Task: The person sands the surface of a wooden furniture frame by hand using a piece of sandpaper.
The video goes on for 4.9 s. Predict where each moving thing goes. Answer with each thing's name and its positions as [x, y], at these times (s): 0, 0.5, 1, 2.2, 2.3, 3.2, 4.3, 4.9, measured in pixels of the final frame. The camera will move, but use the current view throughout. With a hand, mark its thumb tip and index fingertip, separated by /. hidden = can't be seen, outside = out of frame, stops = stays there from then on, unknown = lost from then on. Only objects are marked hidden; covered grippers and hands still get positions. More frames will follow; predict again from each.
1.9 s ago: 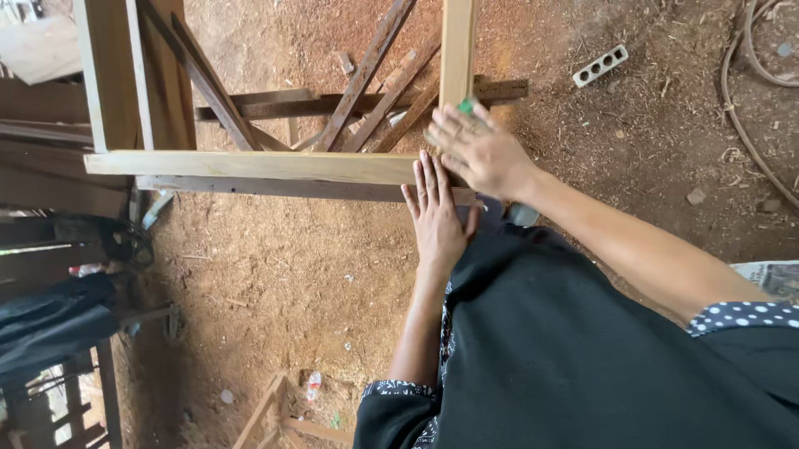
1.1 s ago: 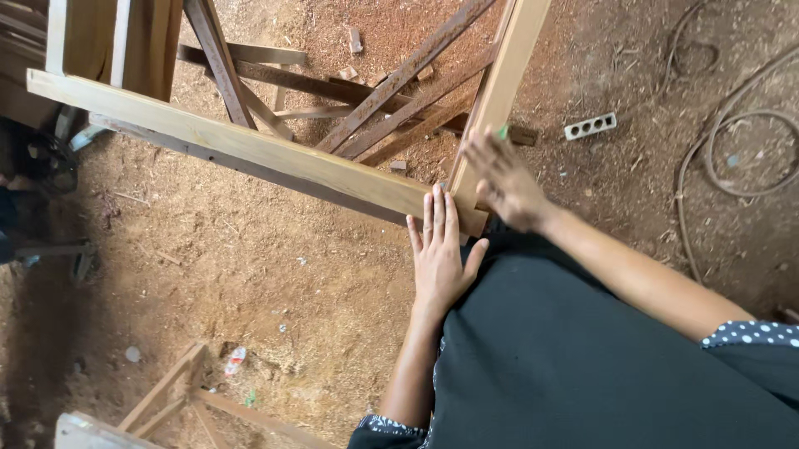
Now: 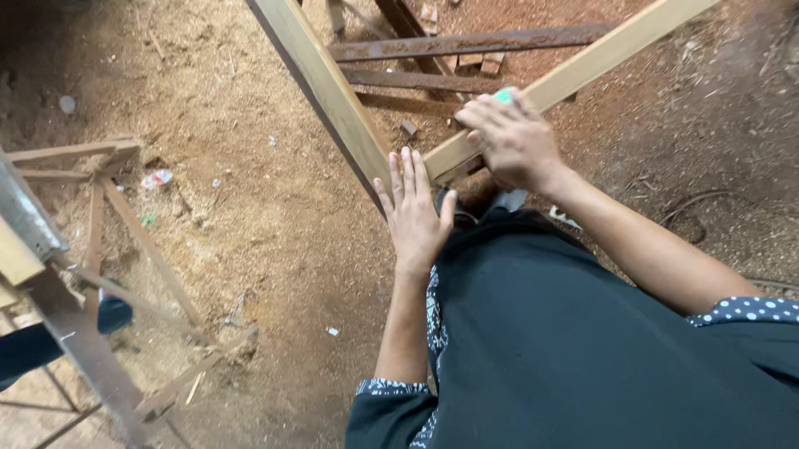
green sandpaper piece: [494, 105] [547, 71] [634, 26] [594, 50] [589, 56] [486, 125] [618, 41] outside
left hand: [453, 193]/[411, 152] [470, 199]/[441, 147] [540, 163]/[503, 108] [583, 143]/[535, 94] [570, 144]/[520, 99] [510, 183]/[448, 144] [608, 140]/[569, 78] [656, 113]/[619, 48]
right hand: [466, 140]/[458, 114] [511, 113]/[506, 87] [591, 67]/[598, 20] [573, 96]/[560, 61] [561, 103]/[554, 61] [496, 169]/[463, 136] [602, 77]/[591, 41] outside

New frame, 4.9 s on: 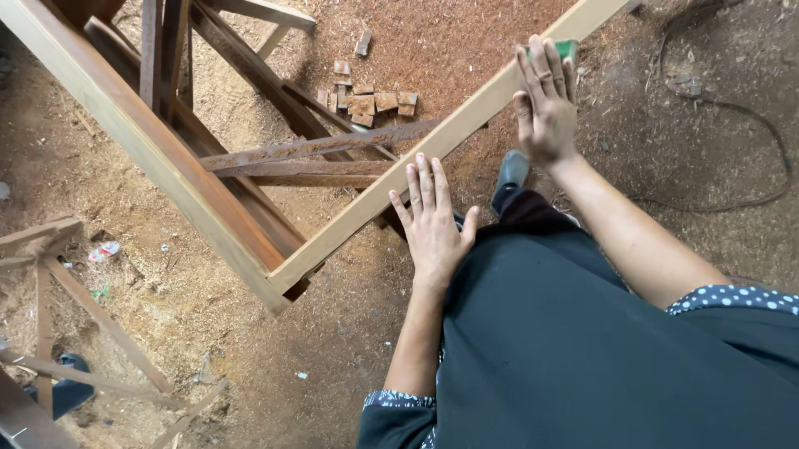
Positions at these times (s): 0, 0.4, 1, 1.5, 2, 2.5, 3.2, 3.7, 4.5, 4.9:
green sandpaper piece: [553, 55] [541, 60] [512, 71] [566, 20] outside outside outside outside outside outside
left hand: [476, 209]/[430, 161] [502, 185]/[456, 137] [516, 167]/[474, 110] [524, 153]/[486, 91] [532, 137]/[494, 82] [550, 134]/[516, 74] [632, 87]/[596, 23] [661, 52]/outside [693, 16]/outside outside
right hand: [509, 100]/[510, 61] [521, 98]/[507, 67] [510, 108]/[494, 85] [538, 53]/[529, 41] [572, 24]/[562, 5] [584, 47]/[582, 11] outside outside outside outside

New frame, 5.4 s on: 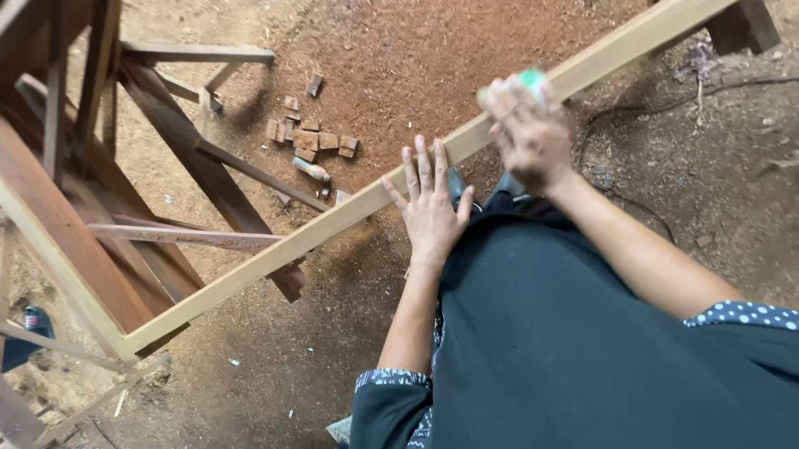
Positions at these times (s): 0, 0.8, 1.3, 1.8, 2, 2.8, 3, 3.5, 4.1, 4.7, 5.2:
green sandpaper piece: [518, 90] [610, 35] outside [626, 33] [616, 34] [680, 15] [680, 17] outside outside outside outside
left hand: [475, 189]/[437, 142] [511, 177]/[480, 118] [565, 137]/[530, 78] [568, 127]/[532, 69] [572, 128]/[532, 69] [590, 134]/[568, 69] [588, 138]/[569, 71] [592, 110]/[573, 54] [677, 91]/[653, 13] [698, 75]/[676, 1] [719, 63]/outside
right hand: [492, 126]/[483, 95] [580, 59]/[574, 45] [642, 40]/outside [588, 82]/[588, 37] [589, 88]/[577, 51] [640, 60]/[639, 21] [643, 60]/[640, 23] [662, 21]/[647, 15] [711, 17]/outside outside outside

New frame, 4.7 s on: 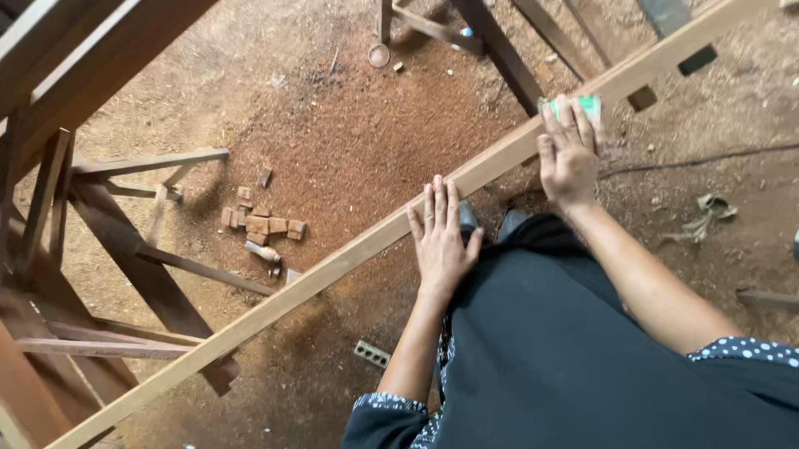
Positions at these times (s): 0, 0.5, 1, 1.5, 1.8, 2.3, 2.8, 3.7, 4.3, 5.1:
green sandpaper piece: [572, 112] [547, 118] [584, 101] [722, 5] [670, 35] outside outside outside outside [641, 59]
left hand: [481, 230]/[447, 184] [495, 220]/[474, 164] [525, 205]/[500, 147] [587, 168]/[562, 103] [630, 144]/[599, 85] [665, 109]/[651, 39] [691, 94]/[678, 24] [717, 71]/[695, 4] [699, 93]/[658, 40] [619, 139]/[573, 87]
right hand: [541, 137]/[537, 109] [520, 143]/[511, 129] [560, 128]/[549, 108] [684, 32]/[675, 14] [654, 62]/[644, 44] [717, 15]/outside outside outside outside [634, 87]/[617, 76]

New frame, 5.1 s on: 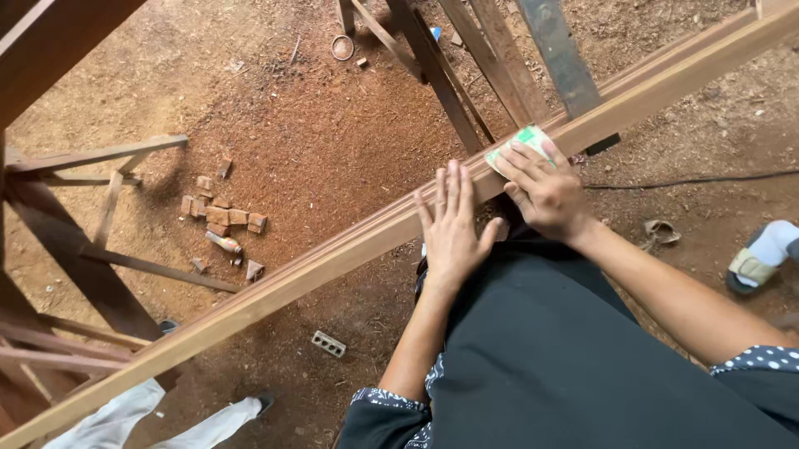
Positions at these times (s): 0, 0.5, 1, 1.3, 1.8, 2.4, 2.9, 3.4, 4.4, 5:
green sandpaper piece: [522, 148] [491, 157] [491, 164] [445, 200] [445, 199] [462, 192] [424, 208] [380, 231] [374, 248] [317, 275]
left hand: [501, 219]/[459, 166] [466, 232]/[425, 185] [429, 258]/[383, 224] [386, 281]/[343, 248] [382, 297]/[345, 258] [382, 293]/[345, 256] [369, 288]/[318, 264] [365, 295]/[321, 266] [337, 333]/[294, 293] [322, 328]/[280, 298]
right hand: [512, 177]/[501, 160] [477, 192]/[466, 171] [480, 193]/[470, 168] [437, 228]/[428, 203] [431, 228]/[424, 204] [441, 221]/[448, 191] [417, 236]/[416, 212] [390, 252]/[373, 232] [366, 268]/[358, 247] [325, 298]/[307, 282]

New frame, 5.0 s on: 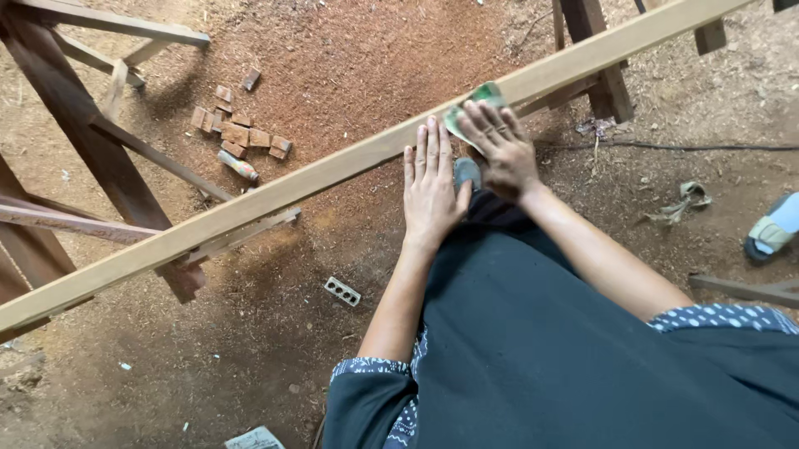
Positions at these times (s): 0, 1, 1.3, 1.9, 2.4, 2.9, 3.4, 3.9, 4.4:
green sandpaper piece: [477, 110] [569, 72] [487, 106] [530, 73] [485, 94] [443, 114] [396, 146] [411, 136] [389, 141]
left hand: [469, 178]/[439, 125] [470, 174]/[432, 118] [465, 168]/[424, 115] [434, 179]/[385, 128] [384, 211]/[342, 160] [378, 212]/[337, 165] [375, 206]/[321, 174] [375, 204]/[322, 170] [358, 217]/[303, 183]
right hand: [473, 145]/[463, 117] [544, 108]/[552, 68] [484, 146]/[476, 110] [515, 110]/[513, 72] [470, 129]/[469, 93] [432, 143]/[426, 111] [391, 165]/[393, 133] [408, 169]/[395, 142] [388, 176]/[376, 145]

